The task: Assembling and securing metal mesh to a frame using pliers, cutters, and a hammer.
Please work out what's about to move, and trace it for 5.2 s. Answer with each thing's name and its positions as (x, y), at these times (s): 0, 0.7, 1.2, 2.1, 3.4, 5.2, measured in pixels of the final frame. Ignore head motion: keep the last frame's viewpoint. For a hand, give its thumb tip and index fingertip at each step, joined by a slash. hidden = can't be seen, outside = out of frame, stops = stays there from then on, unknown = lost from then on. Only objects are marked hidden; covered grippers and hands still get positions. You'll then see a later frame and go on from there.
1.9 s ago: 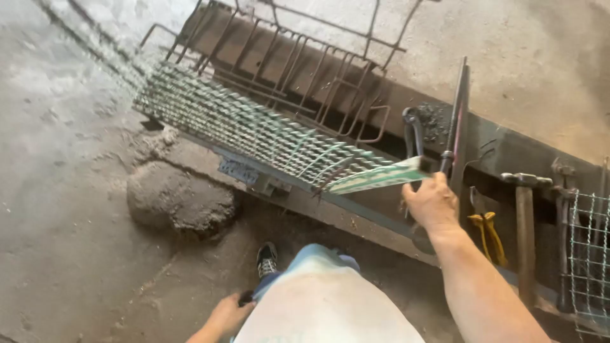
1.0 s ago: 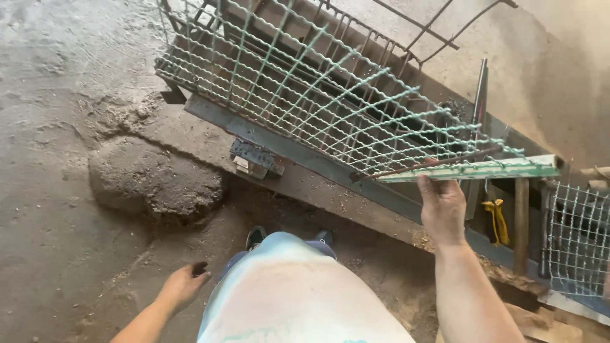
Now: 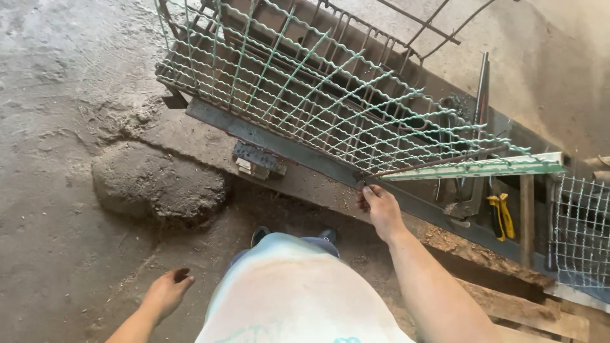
left hand: (192, 277)/(189, 270) (193, 284)/(190, 278) (188, 288)/(185, 282) (216, 271)/(209, 264) (208, 287)/(202, 278) (200, 267)/(194, 259)
right hand: (366, 188)/(357, 191) (364, 192)/(359, 192) (367, 193)/(373, 191) (378, 189)/(392, 169) (371, 192)/(393, 168) (375, 265)/(380, 244)

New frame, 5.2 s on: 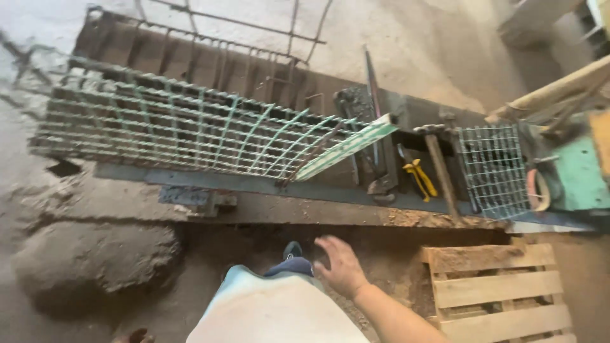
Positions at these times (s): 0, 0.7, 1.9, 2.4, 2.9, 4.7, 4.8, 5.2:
thin bent wire scrap: hidden (417, 119) (396, 127) (390, 125) (385, 134) stops
left hand: (154, 329)/(147, 323) (263, 278)/(252, 275) (298, 271)/(288, 265) unknown
right hand: (315, 264)/(316, 242) (404, 221)/(397, 215) (404, 136)/(404, 139) (410, 146)/(406, 128) (478, 145)/(476, 132) (479, 209)/(477, 201) (502, 206)/(496, 200) (513, 187)/(515, 177)

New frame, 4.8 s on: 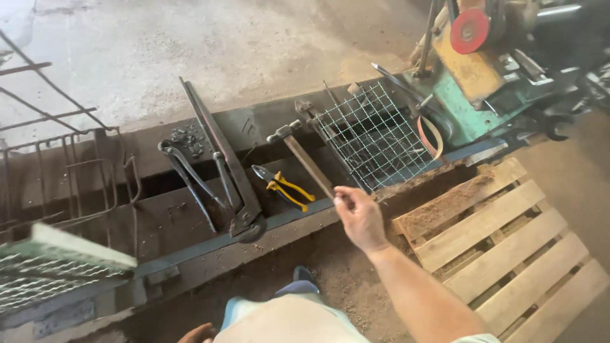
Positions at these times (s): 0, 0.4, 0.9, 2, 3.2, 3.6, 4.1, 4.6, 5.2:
long curved tie wire: hidden hidden (381, 152) (386, 149) (400, 135) (398, 136) (417, 147) (386, 138) (368, 159)
left hand: (210, 336)/(210, 323) (268, 288)/(263, 283) (288, 273)/(282, 267) (368, 181)/(356, 154) (374, 145)/(368, 147) (372, 154)/(368, 151) (381, 147)/(369, 137) (363, 143)/(370, 147) (351, 166)/(359, 172)
right hand: (336, 200)/(334, 193) (367, 160)/(367, 147) (369, 154)/(365, 154) (385, 156)/(377, 157) (431, 114)/(418, 115) (431, 119)/(420, 118) (450, 128)/(433, 129) (414, 135)/(403, 141) (387, 157)/(372, 165)

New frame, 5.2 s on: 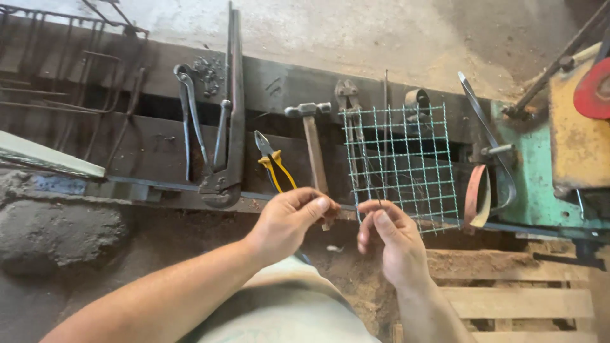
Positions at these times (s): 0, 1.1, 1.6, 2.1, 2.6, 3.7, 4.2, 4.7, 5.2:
long curved tie wire: (355, 203) (102, 288) outside outside outside outside outside (50, 299) (97, 256)
left hand: (328, 201)/(336, 212) (120, 315)/(124, 317) outside outside outside outside outside (35, 312)/(56, 303) (88, 270)/(103, 257)
right hand: (377, 213)/(358, 211) outside/(112, 305) outside outside outside outside (130, 289)/(154, 265) (247, 196)/(253, 168) (265, 184)/(265, 178)

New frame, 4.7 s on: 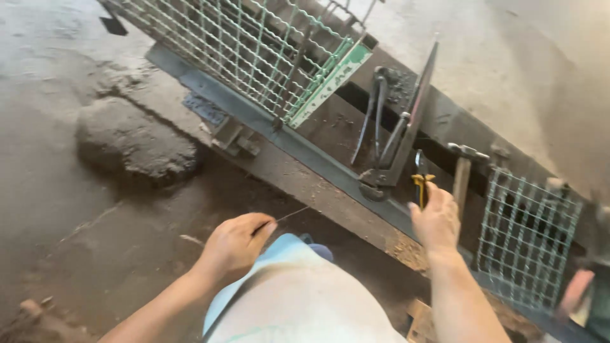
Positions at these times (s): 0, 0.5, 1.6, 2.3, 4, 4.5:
yellow-handled pliers: (422, 181) (446, 193) (394, 217) (394, 222) hidden hidden
long curved tie wire: (278, 220) (335, 205) (398, 229) (400, 223) hidden hidden
left hand: (273, 226)/(274, 224) (329, 213)/(334, 207) (398, 215)/(393, 222) (400, 218)/(399, 219) unknown
right hand: (412, 206)/(430, 185) (455, 207)/(449, 200) (410, 238)/(405, 227) (413, 244)/(413, 233) unknown

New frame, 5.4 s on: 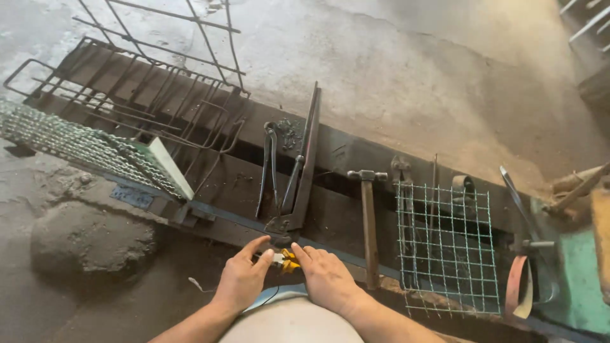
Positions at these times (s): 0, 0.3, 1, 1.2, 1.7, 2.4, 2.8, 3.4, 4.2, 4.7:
yellow-handled pliers: (287, 260) (294, 256) (333, 220) (337, 230) stops
long curved tie wire: (262, 267) (248, 261) (231, 269) (230, 265) (248, 246) (364, 246) (351, 192) (359, 189) (369, 185) hidden
short cut piece of wire: hidden hidden hidden hidden (307, 273) (356, 293) (376, 306) (382, 310) (378, 292) (307, 265)
left hand: (268, 251)/(273, 244) (261, 241)/(268, 245) (263, 253)/(264, 250) (275, 259)/(267, 266) (311, 277)/(302, 272) (403, 279)/(392, 270) (381, 240)/(367, 235) (377, 223)/(390, 225) (390, 230)/(397, 219) (302, 257)/(305, 264)
right hand: (310, 273)/(295, 245) (317, 269)/(305, 240) (329, 236)/(340, 209) (311, 258)/(311, 235) (307, 281)/(303, 277) (361, 298)/(354, 301) (376, 317)/(370, 318) (384, 321)/(374, 321) (379, 304)/(371, 303) (315, 272)/(309, 269)

